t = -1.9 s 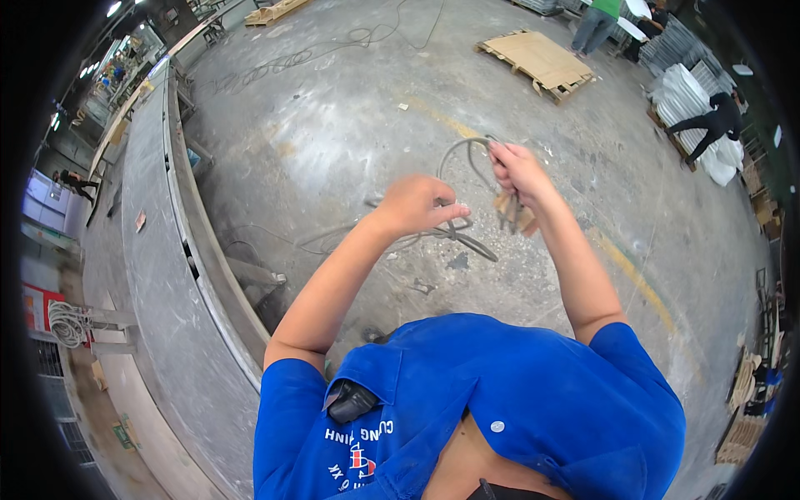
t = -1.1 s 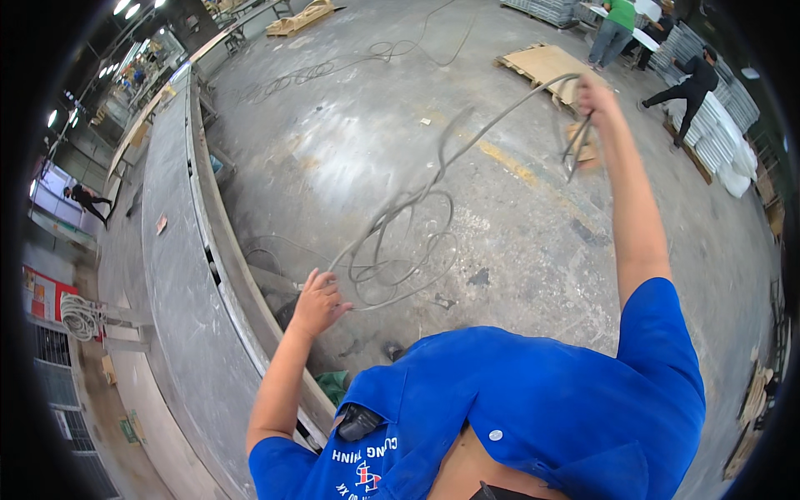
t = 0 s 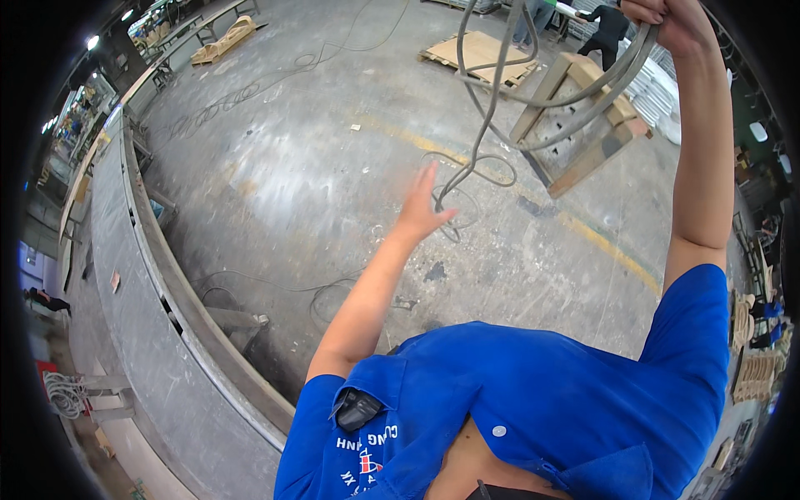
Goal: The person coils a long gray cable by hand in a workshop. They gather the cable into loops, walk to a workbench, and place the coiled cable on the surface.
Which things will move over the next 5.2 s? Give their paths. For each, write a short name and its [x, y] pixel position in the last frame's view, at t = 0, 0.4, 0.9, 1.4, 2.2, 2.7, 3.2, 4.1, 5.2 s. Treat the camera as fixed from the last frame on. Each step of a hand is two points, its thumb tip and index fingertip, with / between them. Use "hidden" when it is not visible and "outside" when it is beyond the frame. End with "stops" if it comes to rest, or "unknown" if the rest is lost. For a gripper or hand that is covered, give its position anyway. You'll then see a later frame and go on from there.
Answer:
long gray extension cable with wooden socket box: [544, 87] [585, 91] [596, 124] [431, 222] [470, 220] [516, 194] [440, 140] [547, 92] [485, 172]
left hand: [455, 208]/[433, 163] [443, 218]/[435, 216] [381, 238]/[373, 240] [437, 215]/[421, 210] [286, 235]/[290, 229] [153, 270]/[176, 234] [422, 259]/[424, 239] [373, 215]/[365, 222] [375, 256]/[373, 256]

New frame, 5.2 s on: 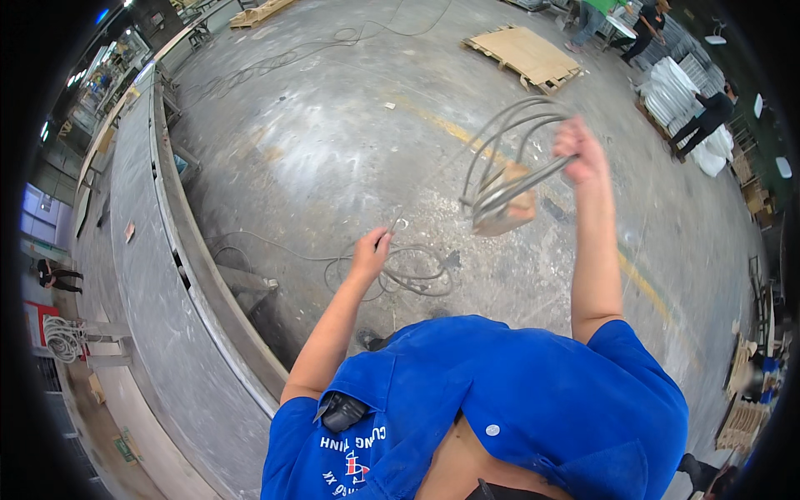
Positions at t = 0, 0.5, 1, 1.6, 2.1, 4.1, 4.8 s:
long gray extension cable with wooden socket box: [512, 169] [603, 151] [440, 237] [443, 230] [567, 236] [660, 167] [472, 239]
left hand: [391, 236]/[389, 236] [395, 253]/[394, 247] [451, 211]/[451, 204] [411, 217]/[410, 224] [137, 238]/[141, 249] [378, 275]/[374, 274] [497, 180]/[482, 170]
right hand: [575, 114]/[577, 130] [665, 92]/[652, 99] [456, 197]/[454, 211] [445, 215]/[450, 217] [574, 218]/[576, 221] [757, 169]/[751, 181] [504, 184]/[489, 204]

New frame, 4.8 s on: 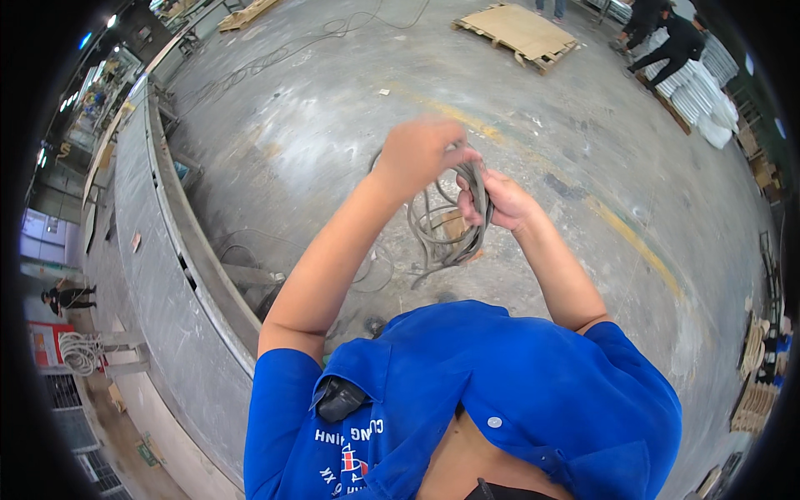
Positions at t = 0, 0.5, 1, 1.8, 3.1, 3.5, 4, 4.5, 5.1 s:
long gray extension cable with wooden socket box: [450, 219] [465, 155] [614, 122] [400, 218] [477, 207] [436, 193] [620, 145] [590, 204] [465, 204]
left hand: [471, 155]/[453, 146] [366, 170]/[368, 164] [398, 263]/[391, 263] [409, 143]/[390, 115] [534, 164]/[515, 133] [397, 101]/[393, 91] [395, 224]/[383, 223] [467, 192]/[443, 178] [420, 118]/[421, 121]
right hand: [480, 159]/[467, 181] [599, 105]/[577, 124] [703, 81]/[702, 94] [434, 177]/[430, 183] [537, 125]/[516, 143] [463, 153]/[453, 154] [752, 147]/[745, 156] [620, 150]/[614, 162] [520, 159]/[502, 169]

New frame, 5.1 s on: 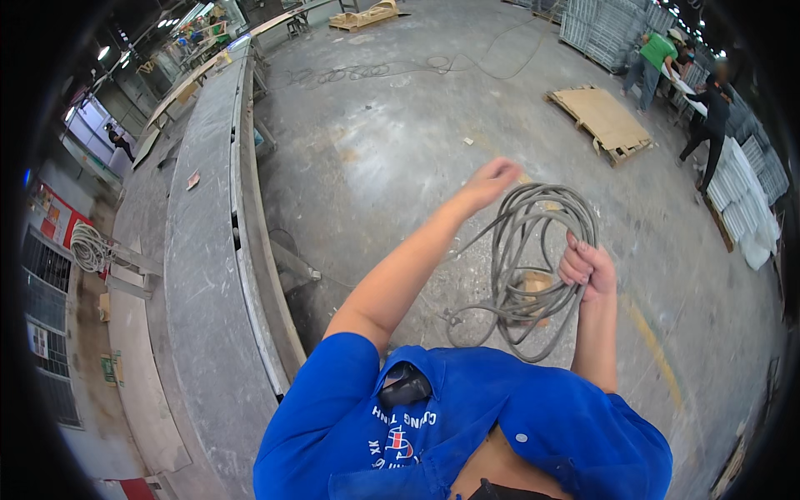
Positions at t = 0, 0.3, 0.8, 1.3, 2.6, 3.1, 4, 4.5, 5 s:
long gray extension cable with wooden socket box: [535, 262] [621, 251] [641, 296] [516, 276] [608, 334] [562, 261] [625, 280] [552, 286] [641, 263]
left hand: [517, 178]/[515, 181] [464, 251]/[453, 270] [425, 273]/[408, 272] [590, 236]/[563, 219] [663, 304]/[644, 284] [504, 205]/[503, 204] [586, 307]/[566, 299] [622, 238]/[613, 221] [453, 249]/[446, 262]
right hand: [592, 237]/[576, 241] [723, 260]/[716, 262] [697, 265]/[690, 273] [578, 230]/[555, 239] [655, 290]/[647, 294] [632, 260]/[613, 254] [664, 260]/[664, 271] [629, 257]/[606, 257] [724, 274]/[725, 272]

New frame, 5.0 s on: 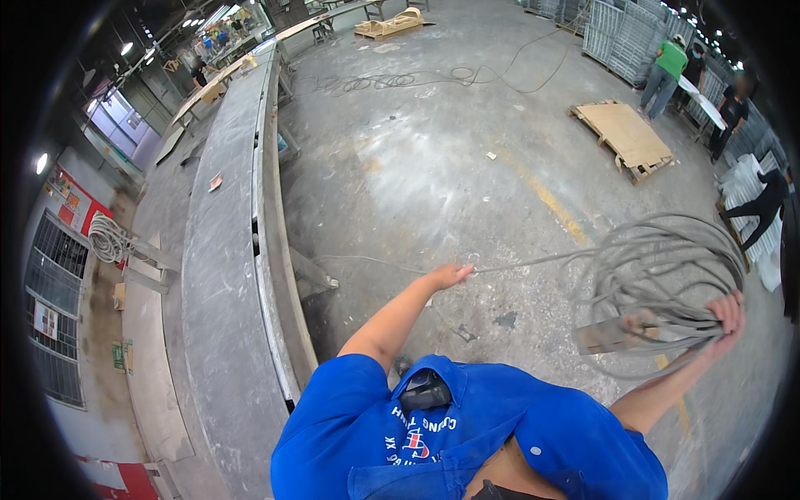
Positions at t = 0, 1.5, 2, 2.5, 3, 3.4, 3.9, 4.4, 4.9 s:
long gray extension cable with wooden socket box: [656, 294] [594, 283] [682, 327] [570, 310] [577, 288] [639, 300] [607, 305] [544, 290] [668, 310]
left hand: [470, 268]/[463, 280] [479, 263]/[472, 247] [482, 304]/[466, 300] [642, 302]/[627, 277] [501, 247]/[498, 226] [424, 271]/[416, 271] [603, 320]/[582, 309] [544, 237]/[538, 211] [416, 278]/[407, 280]
right hand: [738, 308]/[739, 306] [684, 275]/[675, 261] [727, 313]/[723, 323] [635, 282]/[620, 280] [650, 285]/[634, 272] [723, 308]/[722, 297] [645, 277]/[637, 279] [624, 284]/[615, 271] [747, 327]/[747, 325]

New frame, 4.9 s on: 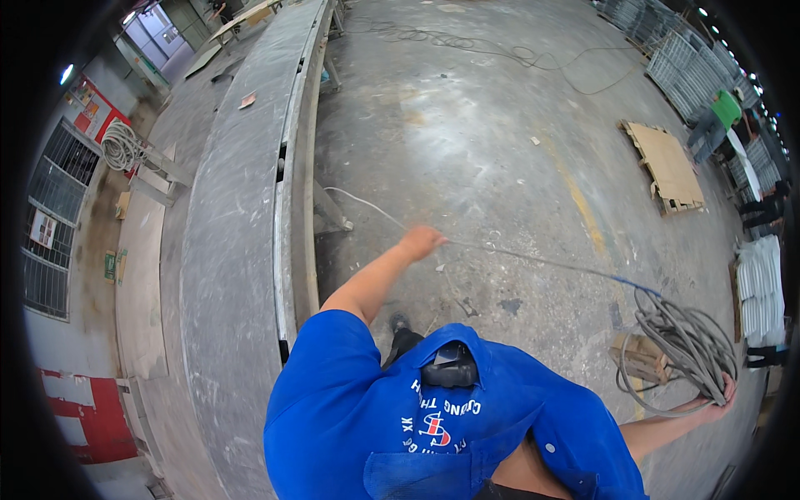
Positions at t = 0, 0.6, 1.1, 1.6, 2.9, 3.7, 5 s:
long gray extension cable with wooden socket box: [681, 350] [598, 332] [638, 308] [672, 372] [677, 341] [594, 317] [661, 399]
left hand: [448, 243]/[437, 242] [679, 336]/[673, 315] [528, 248]/[515, 258] [483, 267]/[462, 264] [445, 239]/[432, 240] [643, 359]/[677, 320] [496, 267]/[482, 266]
right hand: [734, 392]/[734, 390] [698, 342]/[702, 343] [716, 337]/[713, 315] [724, 386]/[724, 379] [731, 374]/[731, 362] [675, 322]/[662, 305] [702, 412]/[701, 407]

